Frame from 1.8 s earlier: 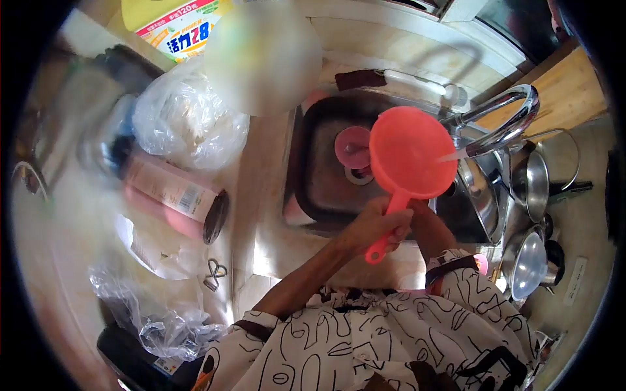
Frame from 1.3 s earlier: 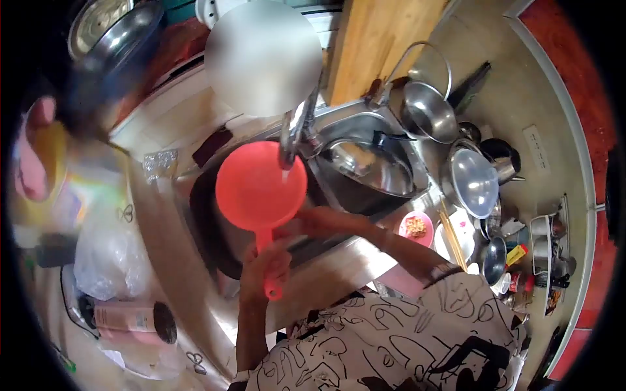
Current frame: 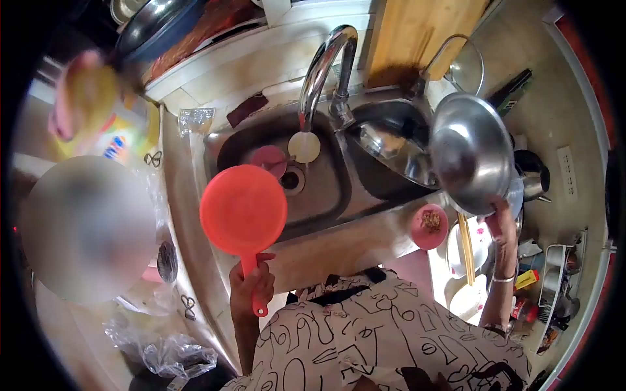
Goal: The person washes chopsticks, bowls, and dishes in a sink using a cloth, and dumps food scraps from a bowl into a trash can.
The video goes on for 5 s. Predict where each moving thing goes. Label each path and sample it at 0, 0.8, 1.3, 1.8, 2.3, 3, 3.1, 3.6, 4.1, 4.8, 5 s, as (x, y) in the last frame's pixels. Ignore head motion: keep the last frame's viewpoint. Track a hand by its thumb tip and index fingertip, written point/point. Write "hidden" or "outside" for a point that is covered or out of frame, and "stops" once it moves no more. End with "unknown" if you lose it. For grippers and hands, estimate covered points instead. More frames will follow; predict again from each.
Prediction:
red plastic water scoop: (244, 214) (230, 228) (243, 230) (275, 222) (292, 225) (340, 226) (356, 235) (426, 288) (454, 304) (458, 298) (456, 294)
steel basin: (471, 153) (309, 188) stops
left hand: (257, 266)/(270, 257) (237, 292)/(253, 277) (251, 300)/(267, 283) (284, 296)/(298, 281) (327, 287)/(334, 277) (358, 305)/(360, 298) (368, 313)/(376, 306) (436, 356)/(433, 351) (462, 354)/(460, 350) (464, 345)/(462, 345) (463, 346)/(461, 343)
right hand: (491, 194)/(481, 195) (333, 185)/(339, 192) (327, 187)/(335, 160) (317, 214)/(300, 195) (347, 234)/(348, 198) (420, 295)/(429, 256) (439, 314)/(445, 279) (467, 359)/(472, 338) (482, 358)/(484, 345) (481, 353)/(481, 342) (474, 365)/(475, 362)

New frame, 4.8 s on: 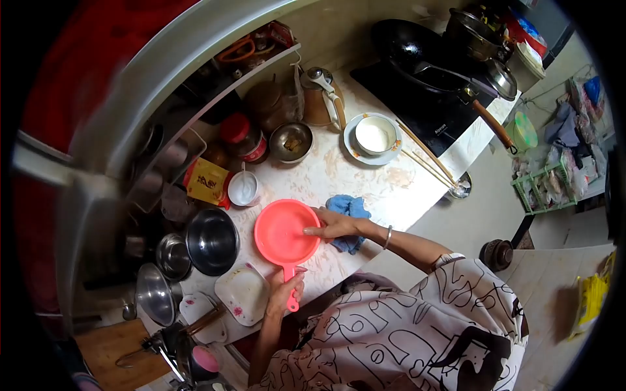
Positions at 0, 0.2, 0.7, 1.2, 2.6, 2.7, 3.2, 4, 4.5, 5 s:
orange-flowered dish with white bowl: (373, 138) (373, 138) (373, 138) (372, 138) (279, 260) (257, 295) outside outside stops
bunch of wooden chopsticks: (426, 157) (426, 157) (418, 145) (407, 154) (310, 225) (283, 263) (226, 374) outside outside outside
left hand: (301, 275)/(305, 272) (303, 275)/(305, 271) (289, 277)/(296, 271) (270, 313)/(274, 304) (265, 333)/(267, 317) (260, 346)/(265, 330) outside outside outside outside
right hand: (306, 234)/(304, 217) (356, 195)/(358, 177) (429, 175)/(432, 159) (400, 151)/(401, 155) (313, 244)/(319, 255) (285, 278)/(289, 285) (234, 384)/(238, 382) outside outside outside

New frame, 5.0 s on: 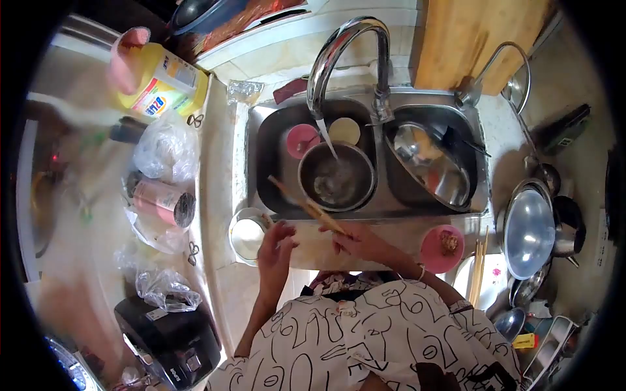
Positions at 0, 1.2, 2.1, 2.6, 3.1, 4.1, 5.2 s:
bunch of wooden chopsticks: (315, 210) (312, 195) (336, 207) (332, 200) (348, 201) (337, 189) (337, 189)
left hand: (286, 237)/(288, 226) (318, 193)/(327, 194) (338, 202)/(347, 202) (334, 189)/(341, 187) (347, 195)/(353, 194) (326, 155)/(329, 150) (320, 141)/(323, 146)
right hand: (333, 237)/(321, 231) (361, 208)/(352, 221) (365, 193)/(361, 196) (378, 218)/(367, 210) (357, 214)/(352, 204) (330, 137)/(328, 141) (325, 131)/(313, 132)

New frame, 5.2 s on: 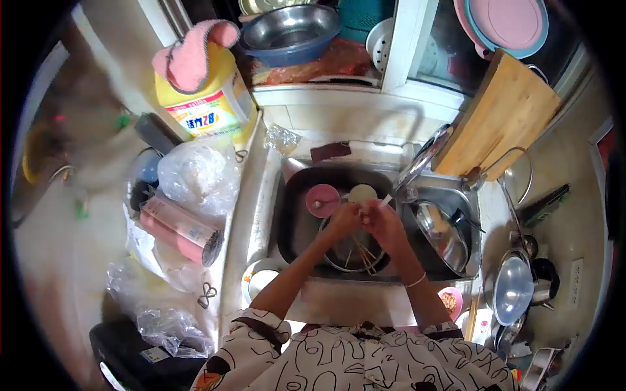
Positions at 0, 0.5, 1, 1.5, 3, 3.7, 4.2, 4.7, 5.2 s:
pink dishcloth: (193, 54) (194, 52) (168, 23) (324, 227) (282, 129) (216, 80) (245, 137) (399, 238) (397, 212)
left hand: (365, 210)/(364, 215) (243, 58)/(229, 27) (158, 14)/(154, 3) (330, 214)/(341, 207) (189, 17)/(193, 18) (214, 33)/(216, 30) (202, 25)/(199, 25) (325, 211)/(330, 205) (325, 251)/(323, 251)
right hand: (382, 204)/(370, 202) (387, 180)/(369, 178) (382, 202)/(373, 198) (362, 240)/(355, 227) (285, 108)/(280, 104) (230, 31)/(212, 32) (251, 143)/(259, 91) (409, 215)/(401, 214) (406, 184)/(398, 184)

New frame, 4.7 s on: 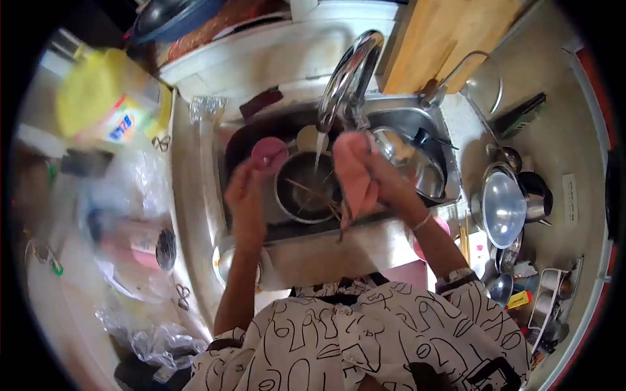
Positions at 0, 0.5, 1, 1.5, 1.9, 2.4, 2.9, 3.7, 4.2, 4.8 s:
steel basin: (311, 187) (312, 187) (306, 187) (311, 187) (307, 190) (298, 189) (332, 231) (350, 255) stops
pink dishcloth: (355, 176) (346, 146) (344, 200) (343, 189) (341, 188) (350, 190) (389, 239) (403, 276) (399, 297) (355, 275)
left hand: (254, 172)/(258, 163) (287, 209)/(286, 208) (297, 220)/(299, 209) (292, 213)/(291, 211) (287, 211)/(285, 207) (271, 211)/(271, 205) (295, 252)/(294, 240) (299, 265)/(279, 248) (393, 284)/(394, 266) (353, 278)/(353, 262)
right hand: (359, 148)/(350, 148) (347, 114)/(339, 116) (336, 180)/(336, 178) (324, 152)/(323, 153) (317, 159)/(323, 161) (319, 156)/(334, 165) (363, 210)/(370, 205) (399, 249)/(404, 229) (405, 273)/(410, 244) (459, 264)/(469, 249)

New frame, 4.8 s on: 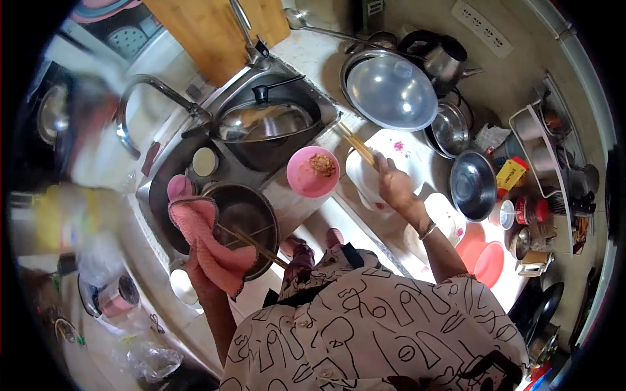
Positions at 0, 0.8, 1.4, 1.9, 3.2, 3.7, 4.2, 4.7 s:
bunch of wooden chopsticks: (249, 243) (249, 243) (249, 243) (249, 243) (243, 259) (216, 284) (237, 261) (233, 270)
bunch of long wooden chopsticks: (370, 156) (254, 235) (261, 253) (261, 253) (230, 269) (202, 299) (225, 271) (220, 279)
pink dishcloth: (210, 244) (183, 277) (213, 232) (217, 210) (219, 240) (235, 235) (225, 234) (214, 238)
left hand: (203, 248)/(206, 234) (168, 280)/(174, 267) (206, 235)/(211, 222) (228, 247)/(234, 238) (233, 247)/(227, 234) (217, 299)/(217, 282) (230, 263)/(230, 252) (227, 262)/(232, 262)
right hand: (381, 179)/(381, 155) (248, 232)/(236, 214) (205, 214)/(208, 213) (232, 211)/(214, 208) (222, 260)/(215, 263) (222, 227)/(213, 215) (227, 244)/(215, 229) (211, 242)/(207, 241)

